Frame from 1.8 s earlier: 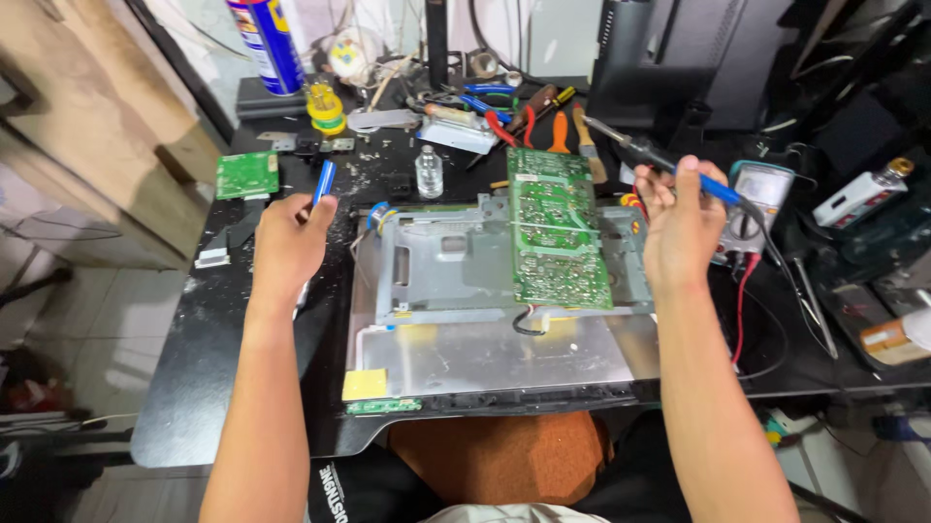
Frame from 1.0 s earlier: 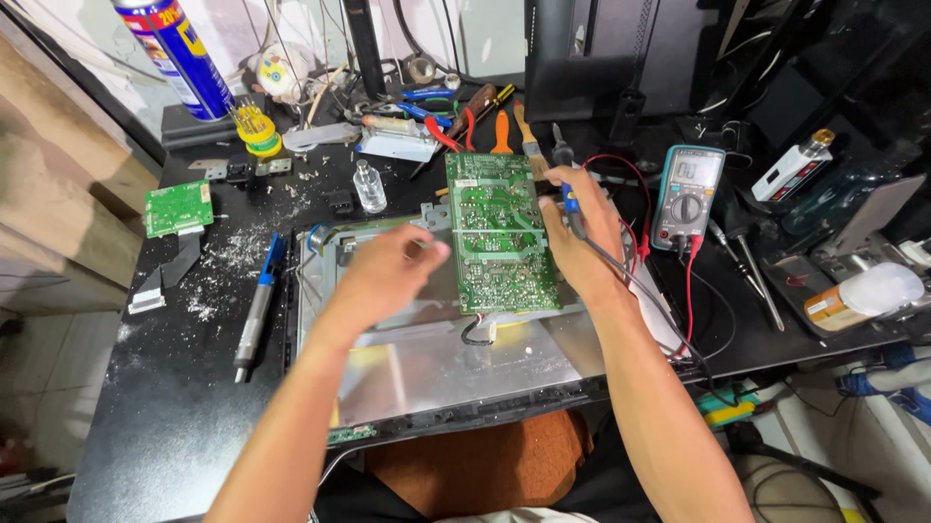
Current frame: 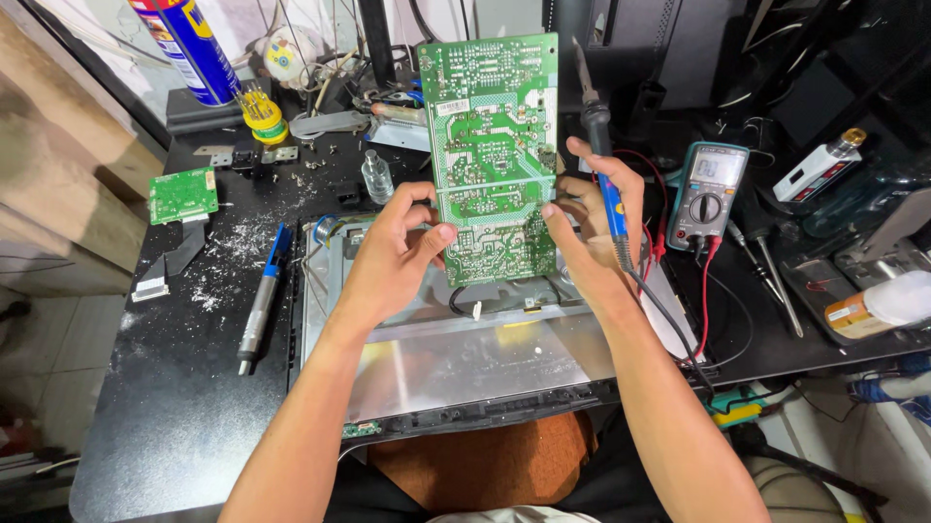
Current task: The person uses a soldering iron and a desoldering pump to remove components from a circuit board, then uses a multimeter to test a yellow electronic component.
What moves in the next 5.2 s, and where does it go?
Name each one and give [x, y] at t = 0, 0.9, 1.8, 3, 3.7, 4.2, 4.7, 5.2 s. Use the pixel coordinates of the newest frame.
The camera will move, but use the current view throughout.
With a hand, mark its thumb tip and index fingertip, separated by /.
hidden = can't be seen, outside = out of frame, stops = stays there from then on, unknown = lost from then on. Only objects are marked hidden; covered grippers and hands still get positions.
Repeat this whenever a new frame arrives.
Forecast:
large green circuit board: [493, 160] [488, 162] [441, 133] [401, 112] [393, 113] stops
blue-handled soldering iron: [605, 160] [601, 164] [617, 156] [591, 194] stops
left hand: [453, 229]/[446, 200] [449, 227]/[444, 200] [417, 206]/[410, 181] [388, 195]/[377, 166] [386, 197]/[373, 170] [391, 198]/[378, 171] stops
right hand: [548, 213]/[597, 161] [542, 218]/[593, 159] [631, 193]/[631, 156] [592, 195]/[598, 181] [583, 199]/[589, 175] [584, 194]/[592, 174] [610, 187]/[609, 177] [601, 188]/[605, 178]

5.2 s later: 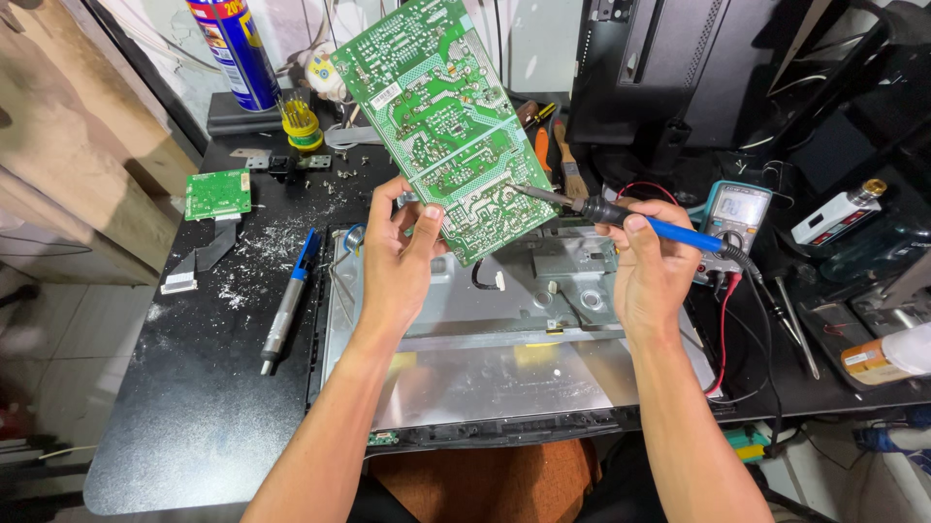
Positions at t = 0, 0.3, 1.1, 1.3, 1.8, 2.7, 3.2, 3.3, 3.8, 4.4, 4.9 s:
large green circuit board: [444, 131] [475, 159] [502, 228] [502, 229] [501, 228] [500, 228] [508, 240] stops
blue-handled soldering iron: [623, 218] [650, 213] [645, 220] [643, 229] [636, 227] [641, 226] [646, 232] stops
left hand: [435, 208]/[424, 183] [443, 220]/[440, 198] [470, 259]/[465, 248] [473, 257]/[465, 243] [424, 214]/[414, 205] [480, 268]/[461, 241] [484, 279]/[468, 252] [485, 279]/[470, 254] [386, 200]/[384, 193] [333, 226]/[338, 200] [346, 238]/[351, 205]
right hand: [634, 217]/[638, 208] [663, 212]/[661, 207] [654, 217]/[673, 214] [653, 220]/[671, 208] [635, 219]/[676, 195] [654, 215]/[680, 193] [653, 221]/[676, 195] [650, 225]/[671, 195] [643, 223]/[665, 214] stops

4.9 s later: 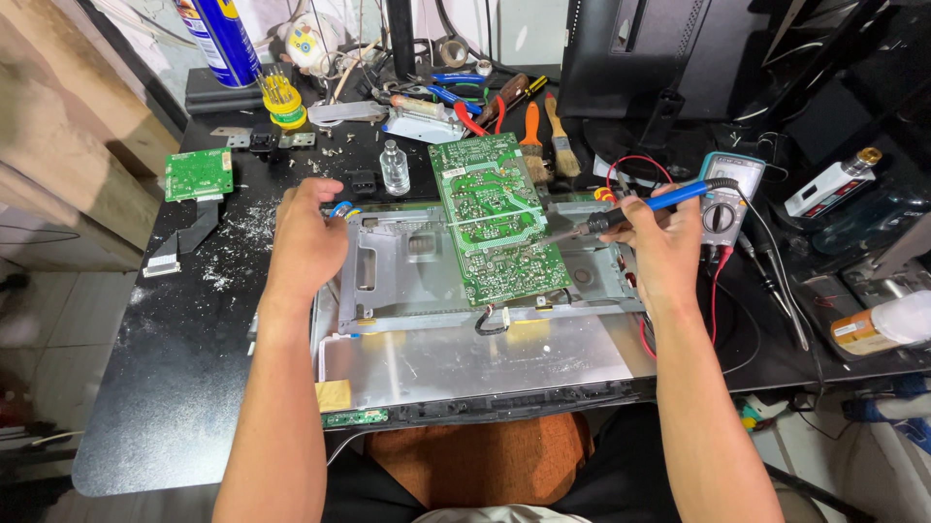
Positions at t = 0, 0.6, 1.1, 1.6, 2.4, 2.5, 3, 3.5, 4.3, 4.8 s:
blue and silver desoldering pump: [275, 281] [275, 281] [282, 254] [287, 234] [255, 211] [240, 154] [399, 156] [437, 161] [463, 169] [486, 174]
left hand: [330, 220]/[334, 185] [428, 221]/[433, 201] [322, 236]/[334, 203] [279, 241]/[271, 206] [268, 204]/[244, 176] [258, 169]/[234, 136] [389, 141]/[402, 115] [422, 144]/[433, 121] [448, 151]/[462, 133] [481, 161]/[491, 142]

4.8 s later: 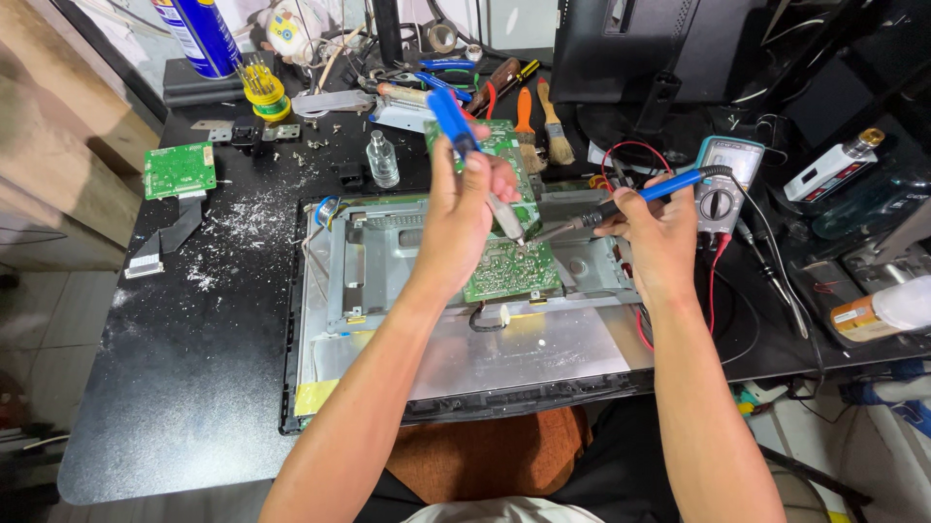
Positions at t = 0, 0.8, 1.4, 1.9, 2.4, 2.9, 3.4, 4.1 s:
blue-handled soldering iron: [623, 203] [621, 206] [622, 205] [634, 197] [648, 194] [647, 196] [642, 199] [616, 213]
blue and silver desoldering pump: [477, 167] [451, 177] [451, 173] [427, 170] [425, 230] [414, 223] [413, 227] [421, 163]
left hand: [472, 153]/[482, 132] [425, 153]/[438, 138] [430, 154]/[443, 137] [404, 146]/[418, 128] [467, 252]/[447, 241] [455, 224]/[437, 208] [458, 245]/[437, 224] [401, 146]/[424, 128]
right hand: [623, 189]/[645, 184] [621, 192]/[633, 196] [622, 189]/[638, 189] [640, 186]/[656, 182] [657, 180]/[670, 179] [657, 181]/[671, 178] [651, 183]/[667, 178] [616, 202]/[633, 201]

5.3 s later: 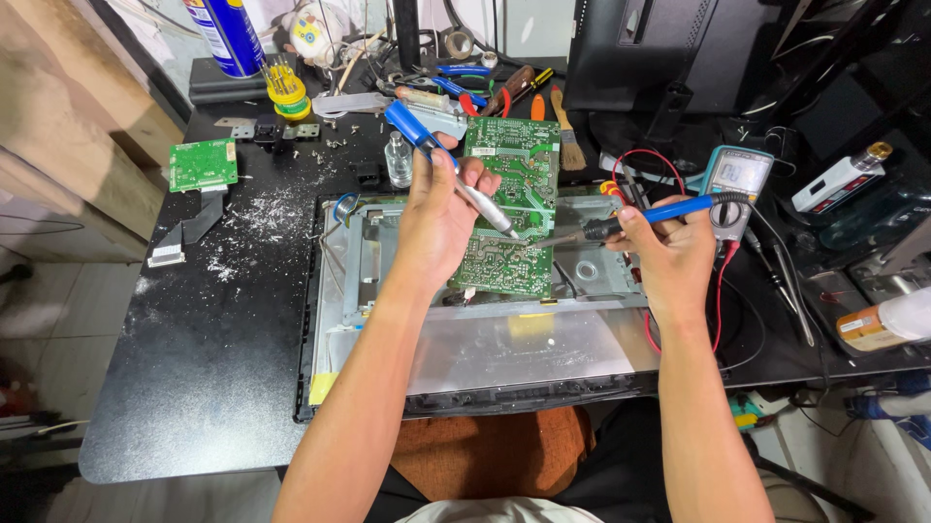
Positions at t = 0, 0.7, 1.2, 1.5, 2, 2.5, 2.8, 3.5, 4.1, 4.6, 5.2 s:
blue-handled soldering iron: [628, 222] [631, 222] [652, 218] [670, 214] [642, 222] [636, 222] stops
blue and silver desoldering pump: [452, 170] [469, 175] [470, 178] [413, 167] [358, 163] [411, 160] [435, 168] [427, 172] [432, 174] [452, 178] [448, 178]
left hand: [433, 156]/[452, 146] [461, 163]/[479, 154] [466, 168]/[485, 161] [334, 144]/[415, 166] [342, 146]/[358, 155] [406, 149]/[413, 140] [433, 157]/[433, 138] [415, 155]/[426, 148] [416, 156]/[427, 154] [446, 164]/[459, 158] [435, 160]/[445, 155]
right hand: [628, 212]/[655, 207] [630, 210]/[655, 208] [647, 207]/[671, 207] [676, 198]/[701, 202] [646, 209]/[673, 207] [635, 212]/[662, 207] [635, 211]/[660, 209] stops

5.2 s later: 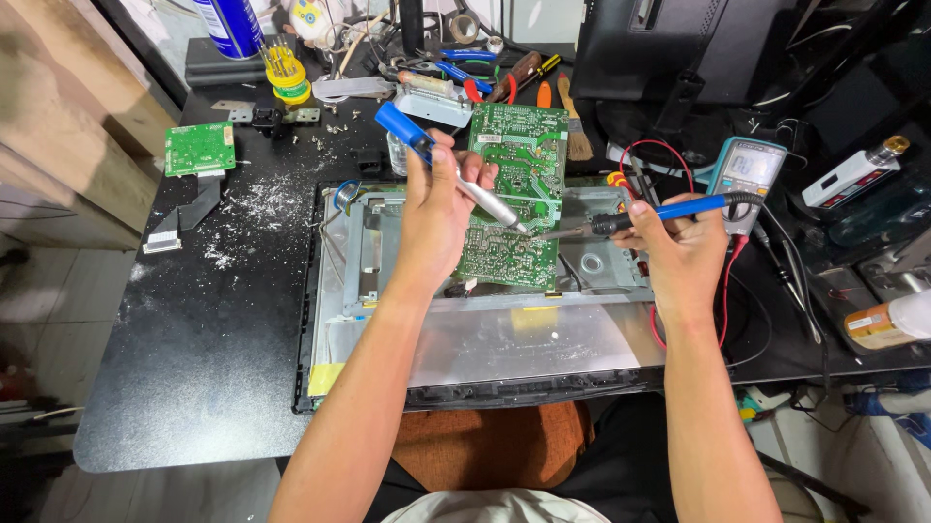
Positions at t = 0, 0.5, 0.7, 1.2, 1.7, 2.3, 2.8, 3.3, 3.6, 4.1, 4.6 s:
large green circuit board: [512, 195] [512, 195] [512, 195] [512, 195] [512, 195] [512, 195] [512, 195] [512, 195] [512, 195] [513, 199] [475, 91]
blue-handled soldering iron: [637, 218] [637, 218] [637, 219] [636, 220] [679, 211] [672, 207] [671, 206] [686, 202] [653, 189] [594, 173] [588, 134]
blue and silver desoldering pump: [451, 167] [461, 169] [463, 169] [476, 175] [413, 152] [214, 166] [175, 170] [270, 198] [312, 222] [290, 248] [290, 248]
left hand: [438, 149]/[449, 144] [457, 156]/[467, 148] [459, 156]/[469, 150] [483, 168]/[490, 159] [334, 130]/[411, 142] [143, 146]/[228, 158] [181, 167]/[200, 168] [284, 175]/[272, 172] [320, 209]/[302, 204] [474, 224]/[454, 213] [458, 174]/[448, 148]
right hand: [638, 205]/[665, 207] [638, 205]/[665, 207] [638, 206]/[665, 208] [638, 209]/[664, 207] [683, 196]/[709, 204] [674, 202]/[711, 200] [677, 198]/[709, 199] [679, 196]/[684, 187] [614, 209]/[628, 190] [537, 196]/[559, 179] [526, 135]/[572, 117]

